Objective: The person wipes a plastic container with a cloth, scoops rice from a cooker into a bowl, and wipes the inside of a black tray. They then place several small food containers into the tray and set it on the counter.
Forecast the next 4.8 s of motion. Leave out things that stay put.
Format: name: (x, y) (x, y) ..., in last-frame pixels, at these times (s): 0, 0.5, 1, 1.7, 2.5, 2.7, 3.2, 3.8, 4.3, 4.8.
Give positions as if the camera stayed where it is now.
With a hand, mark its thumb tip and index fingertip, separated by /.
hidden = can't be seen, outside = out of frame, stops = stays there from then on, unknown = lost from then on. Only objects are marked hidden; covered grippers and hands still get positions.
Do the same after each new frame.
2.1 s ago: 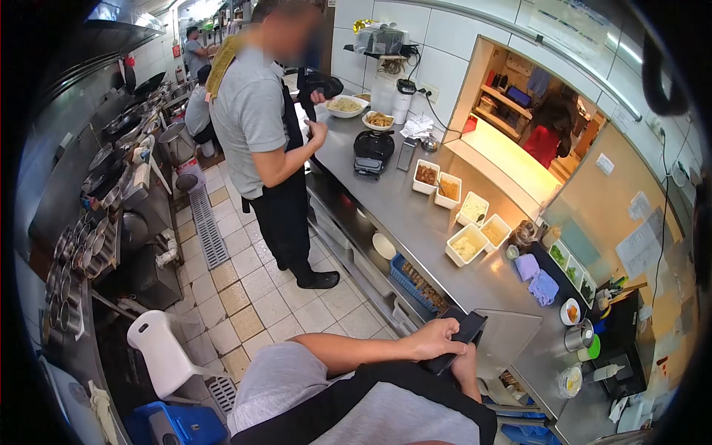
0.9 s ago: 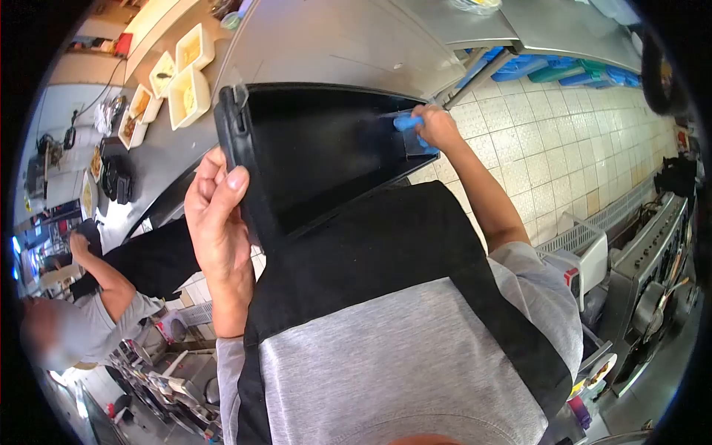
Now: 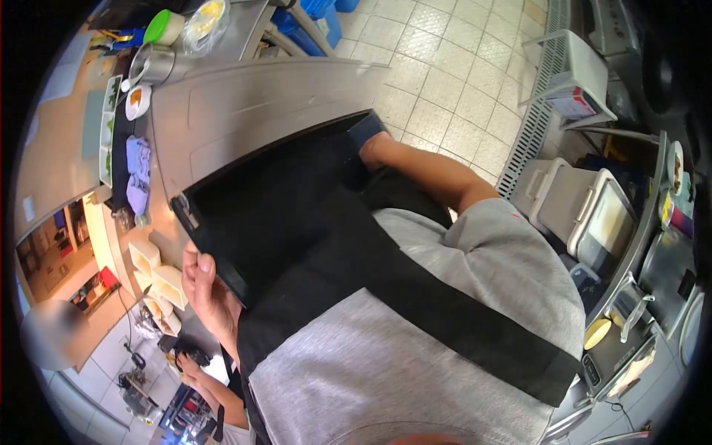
long black tray with clear hinged lid: (284, 200) (276, 201) (286, 204) (293, 205) (283, 215) (275, 219) (262, 239) (248, 225) (237, 219) (259, 205)
blue cloth: (309, 151) (325, 144) (354, 154) (354, 118) (462, 89) (361, 100) (381, 110) (284, 187) (312, 141) (337, 127)
left hand: (205, 259)/(203, 236) (210, 257)/(205, 233) (221, 278)/(217, 251) (231, 280)/(223, 255) (232, 268)/(224, 268) (227, 260)/(220, 265) (220, 289)/(216, 283) (209, 273)/(204, 256) (197, 264)/(190, 251) (221, 264)/(212, 245)
right hand: (375, 164)/(373, 160) (337, 148)/(328, 138) (351, 154)/(351, 146) (358, 123)/(358, 118) (430, 96)/(433, 94) (354, 91)/(337, 82) (371, 105)/(361, 102) (307, 178)/(287, 188) (321, 140)/(307, 135) (346, 127)/(342, 124)

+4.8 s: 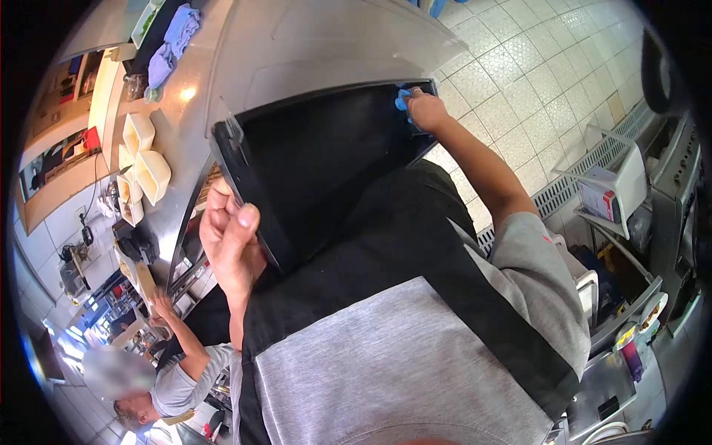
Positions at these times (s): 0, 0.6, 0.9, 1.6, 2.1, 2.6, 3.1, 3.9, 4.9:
long black tray with clear hinged lid: (328, 158) (343, 155) (316, 135) (319, 136) (322, 134) (217, 209) (169, 320) (185, 126) (155, 118)
blue cloth: (404, 101) (462, 103) (492, 106) (400, 128) (408, 129) (502, 79) outside outside (237, 25)
left hand: (252, 208)/(244, 174) (256, 192)/(251, 163) (246, 184)/(237, 156) (272, 195)/(246, 169) (283, 193)/(255, 173) (203, 227)/(191, 231) (171, 369)/(165, 347) (157, 262)/(150, 252) (160, 191)/(173, 176)
right hand: (413, 107)/(409, 102) (421, 147)/(421, 146) (490, 101)/(479, 91) (414, 129)/(400, 131) (415, 133)/(418, 131) (498, 65)/(494, 55) outside outside (205, 17)/(216, 8)

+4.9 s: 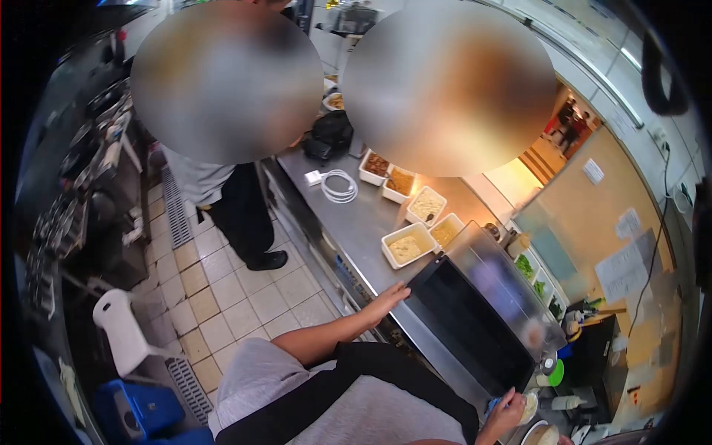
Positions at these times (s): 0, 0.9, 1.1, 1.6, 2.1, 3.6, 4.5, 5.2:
left hand: (408, 289)/(403, 284) outside outside unknown
right hand: (509, 391)/(510, 396) outside outside unknown

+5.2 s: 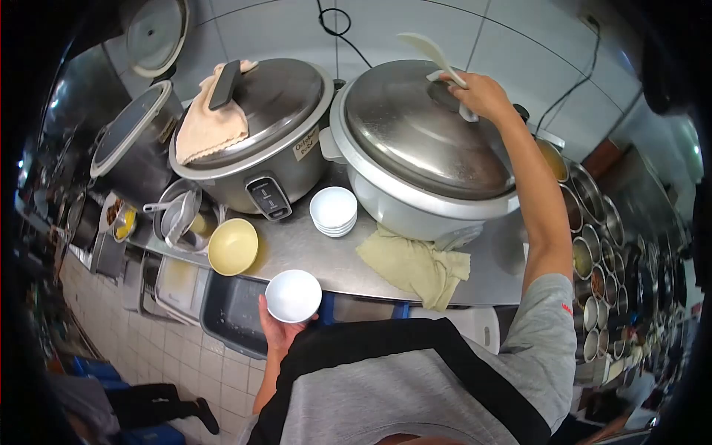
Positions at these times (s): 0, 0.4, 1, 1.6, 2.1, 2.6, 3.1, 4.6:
small white bowl: (294, 296) (281, 277) (292, 248) (305, 205) (312, 166) (366, 132) (420, 136) (398, 151)
white rice paddle: (434, 56) (437, 52) hidden hidden hidden (441, 137) (451, 115) (442, 138)
steel rice cooker lid: (432, 128) (427, 126) (429, 78) stops
left hand: (257, 295)/(289, 279) (251, 284)/(280, 269) (253, 258)/(287, 240) (249, 224)/(283, 196) (257, 177)/(296, 156) (351, 112)/(360, 113) (411, 113)/(409, 116) (364, 125)/(382, 122)
right hand: (450, 88)/(445, 81) (450, 81)/(442, 69) (475, 128)/(466, 117) (448, 105)/(453, 100) (445, 125)/(454, 134) (467, 141)/(459, 143) (495, 146)/(478, 127) (470, 144)/(469, 147)

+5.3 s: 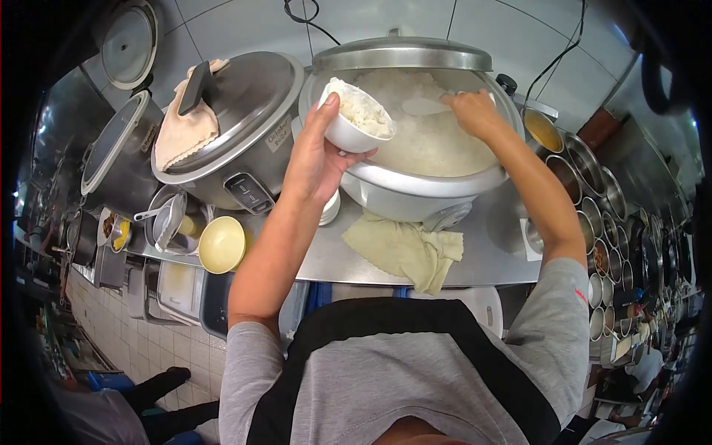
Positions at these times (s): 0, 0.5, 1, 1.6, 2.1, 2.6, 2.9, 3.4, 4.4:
small white bowl: (355, 118) (326, 124) (352, 121) (398, 108) (346, 105) (381, 111) (412, 110) (415, 106) (408, 103)
white rice paddle: (427, 106) (432, 113) (437, 122) (433, 98) (440, 104) (445, 110) (443, 102) (431, 93) (439, 82)
left hand: (331, 96)/(345, 98) (289, 108)/(319, 102) (322, 98)/(345, 97) (387, 85)/(385, 91) (322, 83)/(333, 84) (355, 86)/(373, 88) (402, 85)/(396, 91) (399, 78)/(406, 83) (374, 67)/(404, 80)
right hand: (464, 108)/(442, 100) (444, 145)/(428, 141) (464, 131)/(460, 132) (470, 127)/(455, 111) (423, 147)/(404, 144) (476, 123)/(471, 124) (461, 139)/(455, 110) (479, 136)/(450, 103) (470, 118)/(451, 87)

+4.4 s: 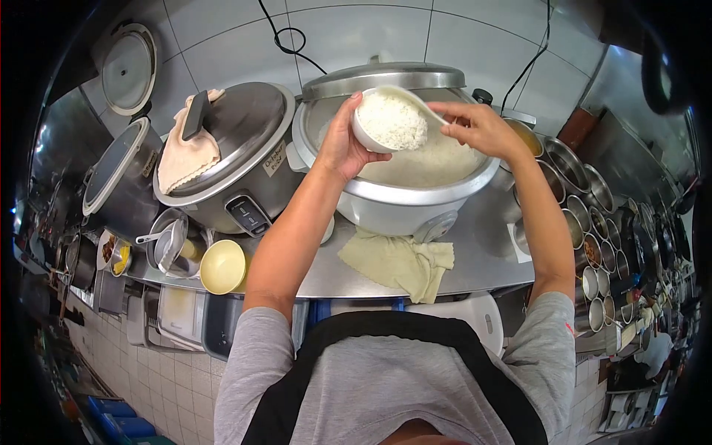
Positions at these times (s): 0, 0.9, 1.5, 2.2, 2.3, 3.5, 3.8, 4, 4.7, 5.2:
small white bowl: (388, 122) (375, 117) (349, 115) (252, 287) (253, 323) (223, 385) (205, 417) (207, 443) outside hidden
white rice paddle: (414, 101) (401, 104) (385, 106) (356, 31) (353, 44) (365, 79) (173, 206) (137, 236) hidden hidden
steel rice cooker lid: (383, 76) (383, 76) (383, 76) (363, 80) (359, 84) (366, 133) (311, 175) (311, 175) hidden hidden
left hand: (357, 93)/(384, 102) (344, 103)/(366, 99) (338, 117)/(314, 107) (216, 291)/(238, 270) (223, 328)/(243, 310) (200, 396)/(213, 375) (189, 432)/(194, 410) outside/(198, 442) outside unknown
right hand: (444, 130)/(425, 105) (421, 147)/(414, 115) (382, 157)/(388, 124) (385, 51)/(381, 44) (373, 61)/(366, 57) (393, 92)/(388, 78) (194, 225)/(194, 205) (162, 247)/(158, 237) (190, 435)/(184, 437) outside

